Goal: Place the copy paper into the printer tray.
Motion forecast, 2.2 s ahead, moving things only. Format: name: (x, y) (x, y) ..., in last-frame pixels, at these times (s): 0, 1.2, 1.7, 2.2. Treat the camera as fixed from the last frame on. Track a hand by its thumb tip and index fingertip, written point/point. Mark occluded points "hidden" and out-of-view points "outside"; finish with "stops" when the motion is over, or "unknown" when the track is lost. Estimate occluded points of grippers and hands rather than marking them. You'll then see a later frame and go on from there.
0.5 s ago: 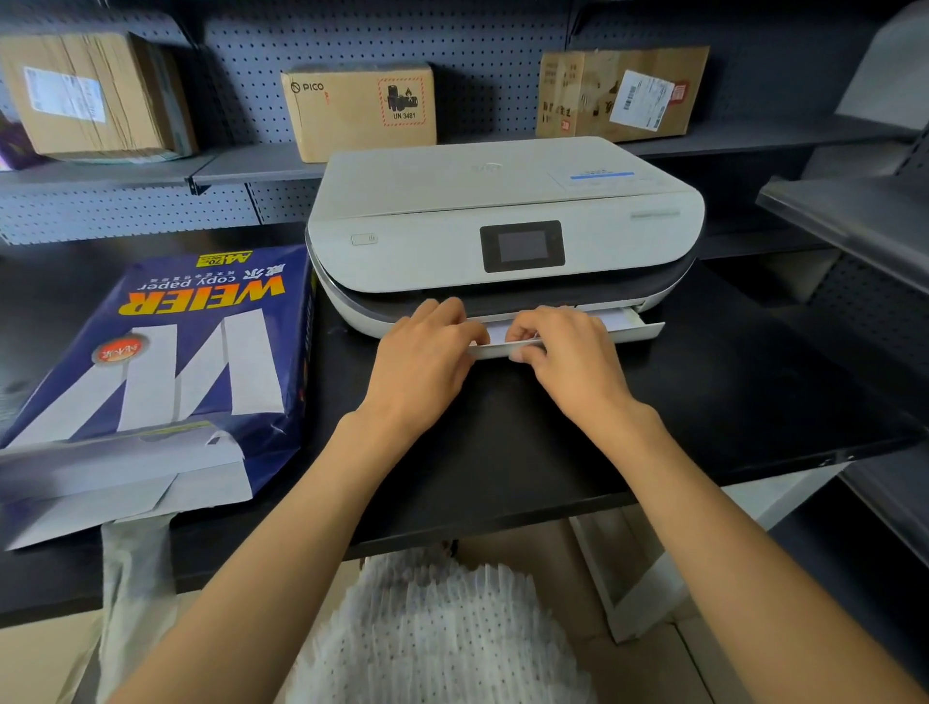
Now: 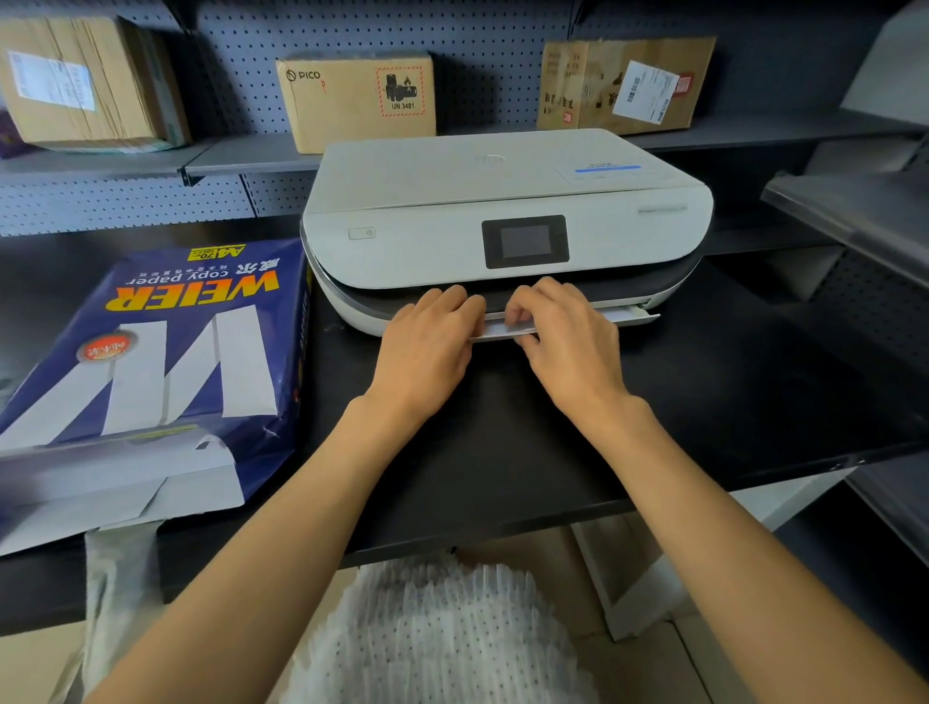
left hand: (455, 339)/(463, 330) (453, 325)/(465, 318) (446, 324)/(462, 311) (449, 326)/(464, 320)
right hand: (525, 338)/(513, 322) (528, 328)/(522, 294) (526, 322)/(525, 293) (531, 320)/(526, 296)

